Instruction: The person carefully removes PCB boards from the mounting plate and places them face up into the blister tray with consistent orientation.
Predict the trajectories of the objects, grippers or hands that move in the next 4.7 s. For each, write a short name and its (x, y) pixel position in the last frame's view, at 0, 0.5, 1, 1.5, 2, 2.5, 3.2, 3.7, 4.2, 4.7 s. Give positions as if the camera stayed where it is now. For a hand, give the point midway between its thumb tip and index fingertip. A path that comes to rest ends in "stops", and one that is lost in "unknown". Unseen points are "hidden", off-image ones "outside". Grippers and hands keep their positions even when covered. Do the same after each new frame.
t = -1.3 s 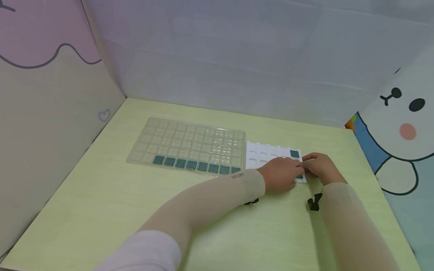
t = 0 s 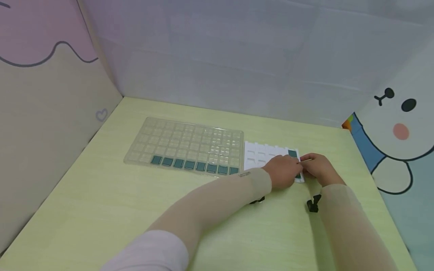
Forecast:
small teal square PCB: (298, 175) hidden hidden hidden hidden hidden (289, 171) (276, 171) (264, 166) (245, 162)
left hand: (295, 174) (298, 175) (299, 174) (300, 174) (299, 173) (297, 172) (286, 171) (271, 170) (261, 166) (242, 163)

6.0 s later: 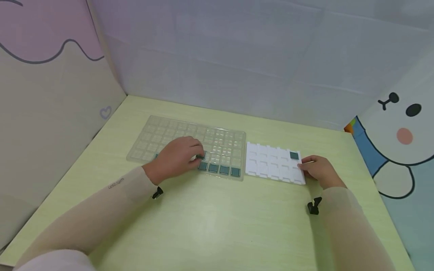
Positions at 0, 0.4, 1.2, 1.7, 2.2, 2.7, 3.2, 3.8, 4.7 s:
small teal square PCB: (201, 156) (192, 154) (166, 153) (155, 152) (149, 150) (148, 152) (149, 155) stops
left hand: (199, 159) (189, 158) (163, 157) (154, 156) (147, 155) (147, 157) stops

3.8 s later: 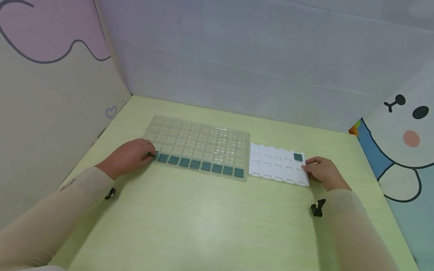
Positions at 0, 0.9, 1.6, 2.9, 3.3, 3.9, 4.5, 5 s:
left hand: (151, 158) (151, 159) (154, 157) (185, 152) (195, 153) (214, 143) (239, 140) (260, 143)

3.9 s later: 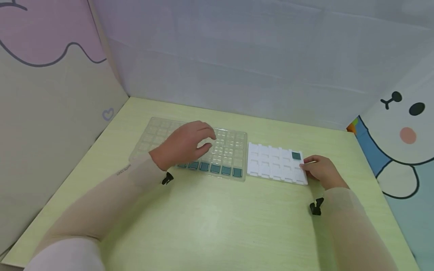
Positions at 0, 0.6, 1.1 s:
left hand: (211, 143) (237, 140) (258, 142)

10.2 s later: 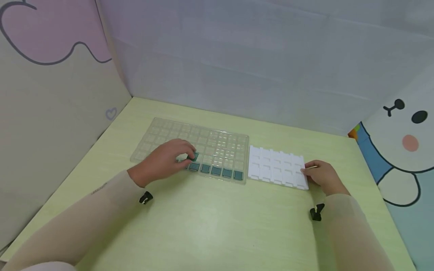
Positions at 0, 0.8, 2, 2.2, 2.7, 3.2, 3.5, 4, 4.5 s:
small teal square PCB: (193, 157) (161, 154) (143, 154) stops
left hand: (191, 162) (158, 160) (140, 159) stops

